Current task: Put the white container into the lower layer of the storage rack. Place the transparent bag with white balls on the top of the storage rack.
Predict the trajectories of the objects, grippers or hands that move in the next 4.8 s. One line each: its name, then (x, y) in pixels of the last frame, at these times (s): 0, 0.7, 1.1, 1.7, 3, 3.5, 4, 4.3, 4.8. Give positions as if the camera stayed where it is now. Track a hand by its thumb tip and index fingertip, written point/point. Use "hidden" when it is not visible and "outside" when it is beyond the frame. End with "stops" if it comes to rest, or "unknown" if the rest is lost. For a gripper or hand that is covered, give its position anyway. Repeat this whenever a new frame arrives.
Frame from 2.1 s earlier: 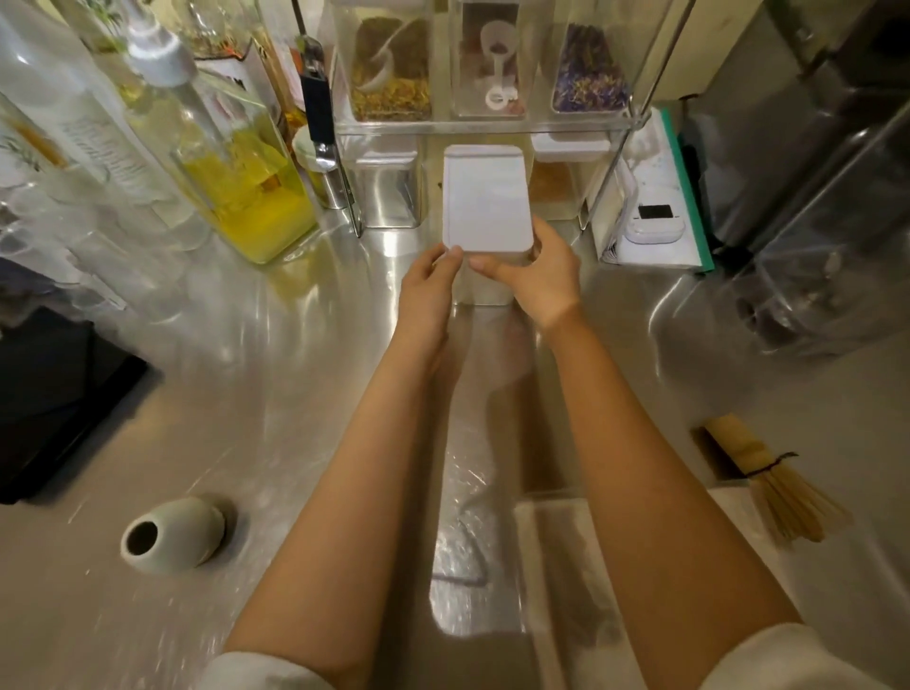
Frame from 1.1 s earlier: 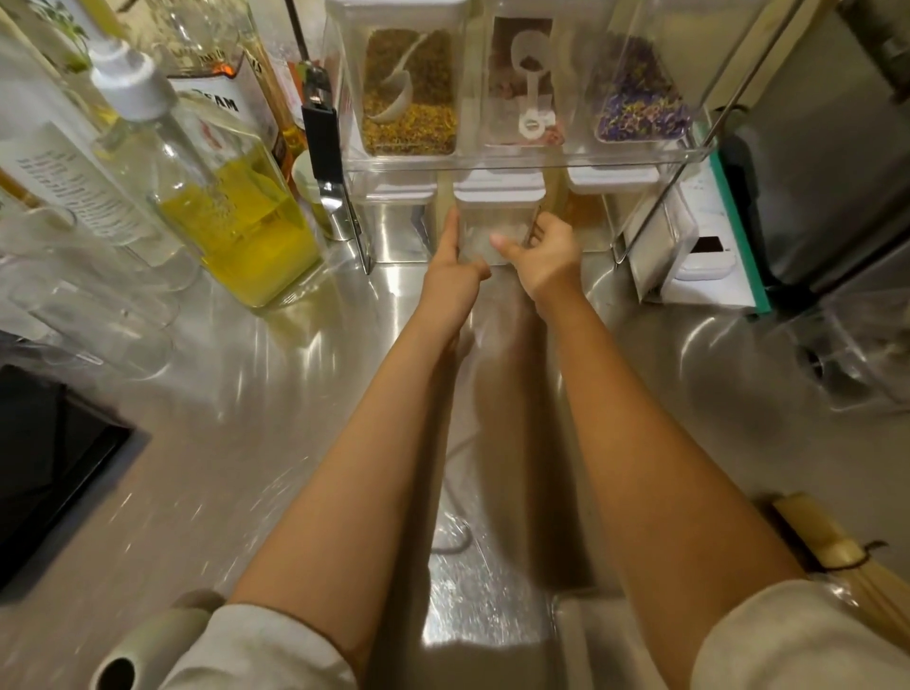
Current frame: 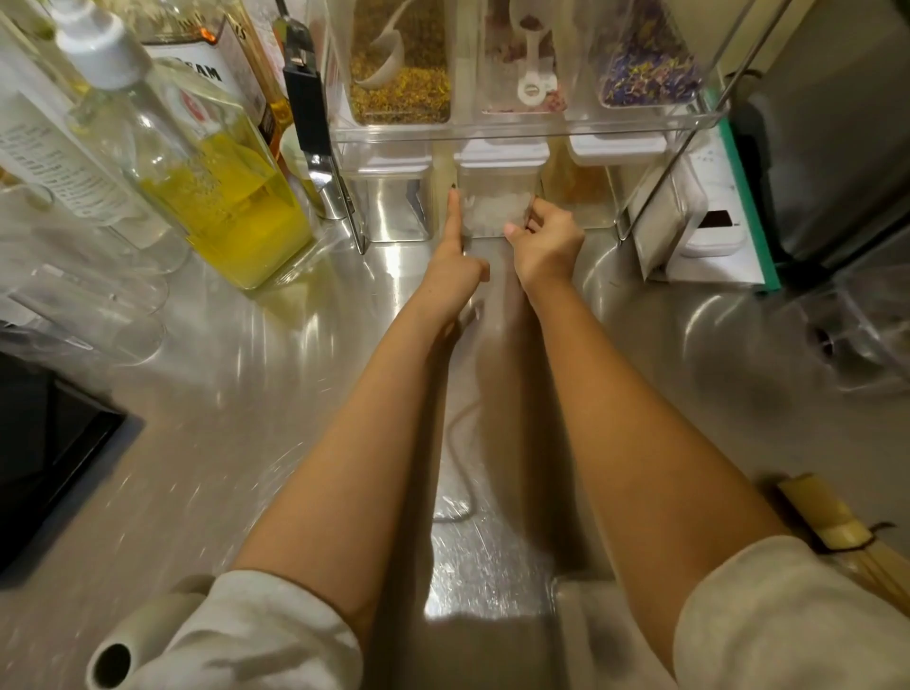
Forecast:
transparent bag of white balls: (604, 640) (604, 640) (604, 640) (604, 640) (604, 640) (604, 640) (604, 640) (604, 640) (658, 617)
left hand: (479, 279)/(453, 195) (512, 255)/(447, 200) (509, 247)/(440, 191) (534, 217)/(433, 189) (516, 263)/(448, 220) (473, 346)/(460, 305) (478, 455)/(488, 423) (530, 540)/(538, 516) (610, 584)/(572, 545)
right hand: (504, 226)/(517, 204) (559, 193)/(662, 173) (552, 183)/(651, 165) (553, 195)/(649, 184) (592, 240)/(610, 229) (571, 329)/(564, 321) (585, 472)/(556, 464) (629, 545)/(604, 534) (672, 605)/(686, 555)

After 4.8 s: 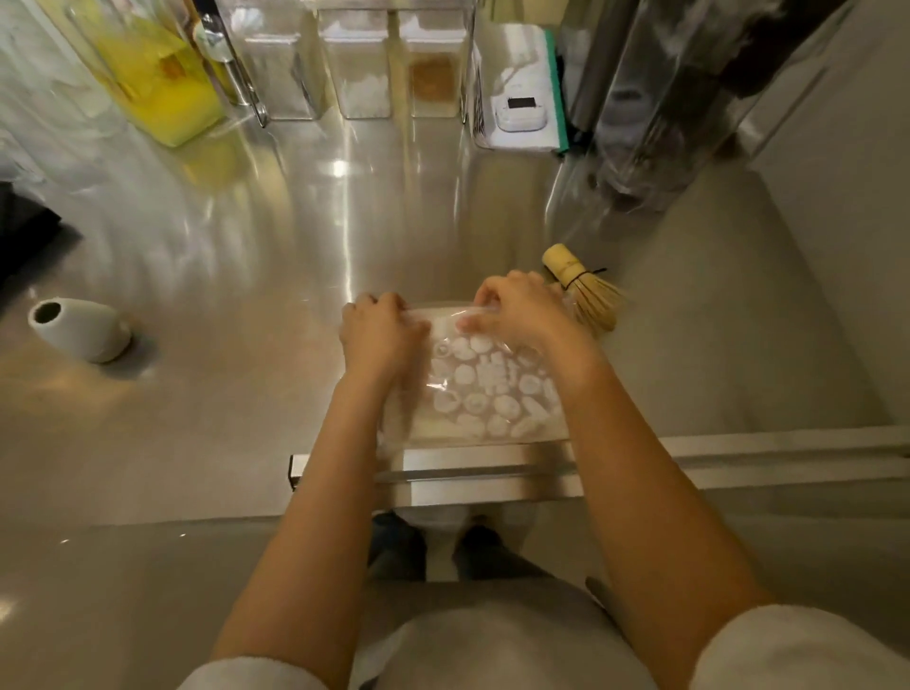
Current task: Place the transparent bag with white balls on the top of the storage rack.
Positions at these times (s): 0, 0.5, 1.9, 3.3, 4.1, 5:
transparent bag of white balls: (481, 381) (486, 371) (357, 107) outside outside outside
left hand: (419, 317)/(402, 306) (421, 305)/(412, 294) (308, 109)/(303, 78) outside outside outside
right hand: (454, 318)/(477, 303) (472, 312)/(493, 309) (400, 80)/(400, 74) outside outside outside

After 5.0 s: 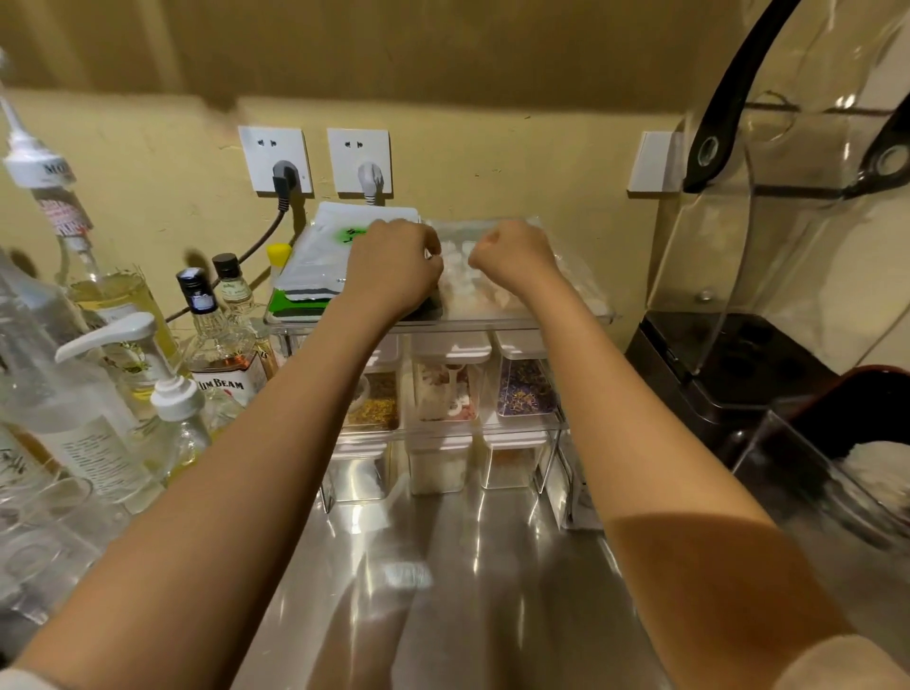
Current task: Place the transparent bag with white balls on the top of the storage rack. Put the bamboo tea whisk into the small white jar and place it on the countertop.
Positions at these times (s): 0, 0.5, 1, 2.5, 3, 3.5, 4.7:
white pouch with green logo: (338, 248) (371, 248) (378, 244) (495, 256) (495, 253) (494, 251) (519, 322)
left hand: (434, 248)/(436, 248) (343, 240)/(323, 247) (367, 243)/(345, 255) (496, 301)/(475, 271) (495, 300)/(482, 266) (497, 289)/(496, 291) (577, 682)/outside
right hand: (482, 262)/(487, 267) (433, 255)/(439, 255) (404, 244)/(425, 248) (562, 267)/(550, 251) (492, 267)/(489, 255) (510, 265)/(494, 264) outside/(609, 674)

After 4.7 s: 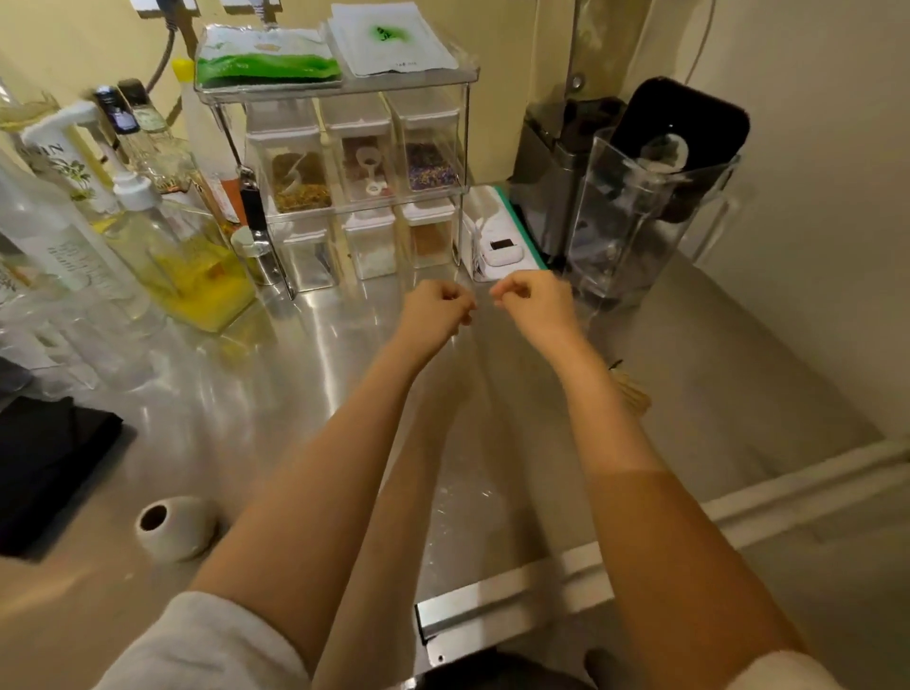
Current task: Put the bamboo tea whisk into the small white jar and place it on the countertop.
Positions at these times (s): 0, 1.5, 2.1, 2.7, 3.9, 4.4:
bamboo tea whisk: (627, 387) (632, 382) (540, 405) (263, 483) (229, 415) (219, 468)
small white ceramic jar: (176, 528) (176, 528) (176, 528) hidden (282, 472) (285, 484)
left hand: (469, 301)/(475, 309) (586, 360)/(577, 358) (490, 390)/(491, 367) (202, 478)/(207, 449) (289, 495)/(268, 452) (289, 512)/(266, 458)
right hand: (509, 295)/(487, 294) (587, 378)/(589, 371) (492, 395)/(496, 382) (255, 453)/(272, 445) (241, 402)/(257, 372) (236, 471)/(228, 433)

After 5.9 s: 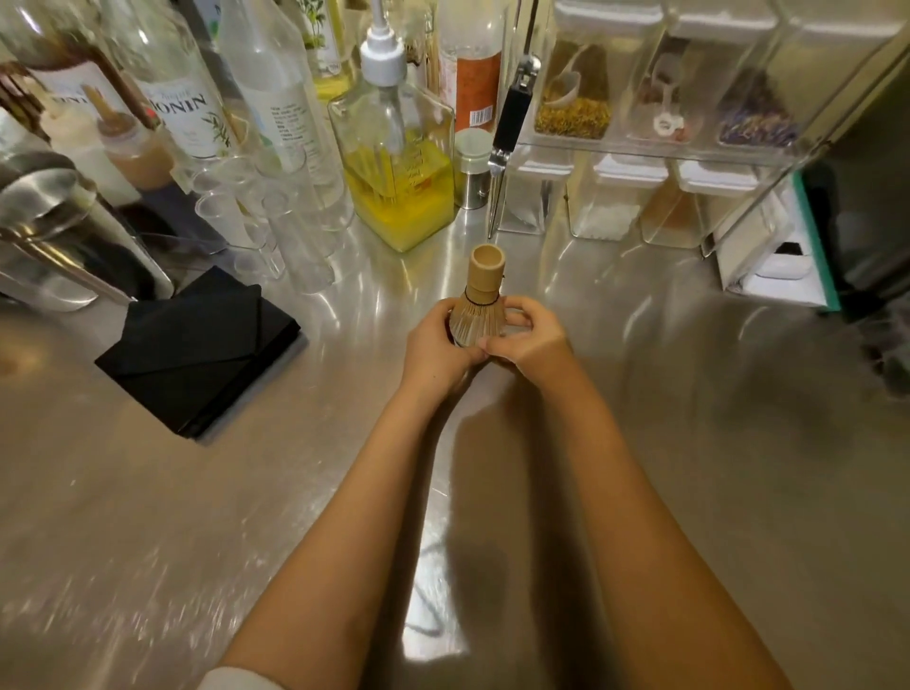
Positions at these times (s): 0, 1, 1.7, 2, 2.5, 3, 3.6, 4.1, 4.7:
bamboo tea whisk: (481, 299) (468, 255) (478, 244) (478, 244) (478, 244) (478, 244) (478, 244) (478, 244) (464, 253)
small white ceramic jar: (475, 339) (439, 290) hidden hidden hidden hidden hidden hidden (440, 296)
pump bottle of yellow syrup: (398, 171) (398, 171) (402, 156) (400, 156) (390, 143) (398, 131) (397, 125) (386, 123) (384, 136)
left hand: (491, 350)/(472, 307) (398, 258)/(393, 228) (354, 147)/(351, 102) (353, 155)/(331, 91) (355, 150)/(323, 95) (358, 144)/(324, 85) (364, 141)/(326, 79) (347, 182)/(361, 137) (403, 280)/(423, 249)
right hand: (476, 345)/(490, 307) (400, 305)/(407, 307) (366, 164)/(439, 124) (368, 160)/(432, 115) (390, 148)/(430, 102) (396, 137)/(435, 93) (395, 131)/(432, 88) (395, 165)/(399, 138) (441, 281)/(448, 299)

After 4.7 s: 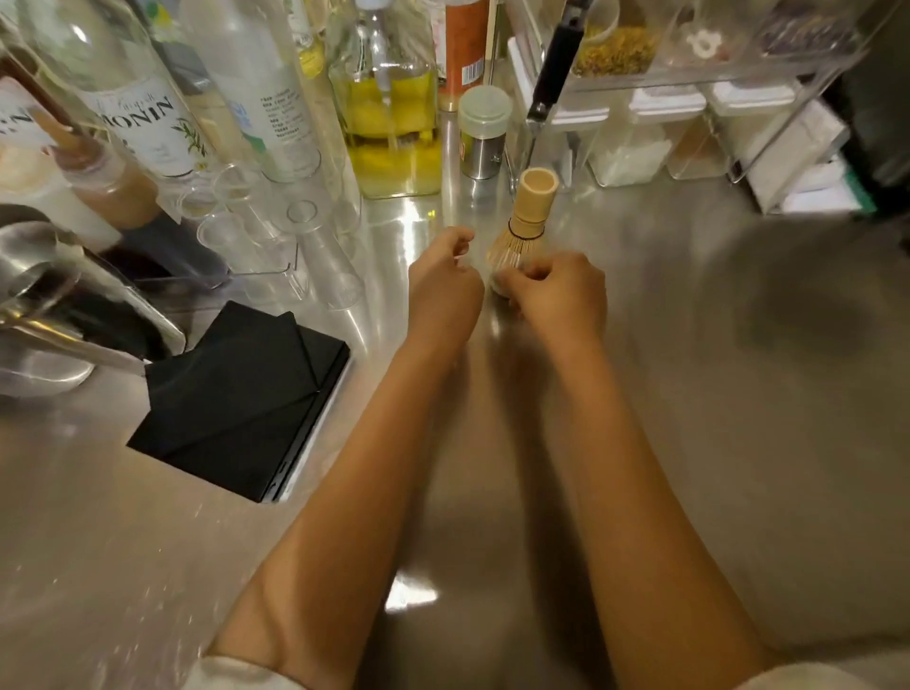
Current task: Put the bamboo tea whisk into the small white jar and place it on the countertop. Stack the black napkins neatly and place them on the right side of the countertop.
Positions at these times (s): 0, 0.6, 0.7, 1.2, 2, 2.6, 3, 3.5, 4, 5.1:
bamboo tea whisk: (523, 228) (498, 198) (488, 187) (483, 141) (480, 118) stops
small white ceramic jar: (508, 280) (493, 251) (484, 242) (479, 201) (478, 182) stops
stack of black napkins: (239, 398) (239, 398) (239, 398) (239, 398) (239, 398) (239, 398) (239, 398) (239, 398) (260, 384) (292, 382)
left hand: (459, 272)/(470, 232) (486, 259)/(503, 216) (481, 247)/(492, 201) (468, 212)/(473, 154) (472, 209)/(461, 147) (468, 221)/(461, 189) (453, 248)/(463, 231) (377, 340)/(390, 322) (197, 441)/(194, 429) (206, 370)/(194, 373)
right hand: (503, 264)/(509, 282) (487, 241)/(500, 224) (481, 231)/(493, 213) (477, 183)/(488, 181) (485, 172)/(492, 155) (490, 198)/(484, 199) (488, 231)/(466, 239) (417, 291)/(394, 290) (299, 337)/(328, 324) (301, 356)/(313, 347)

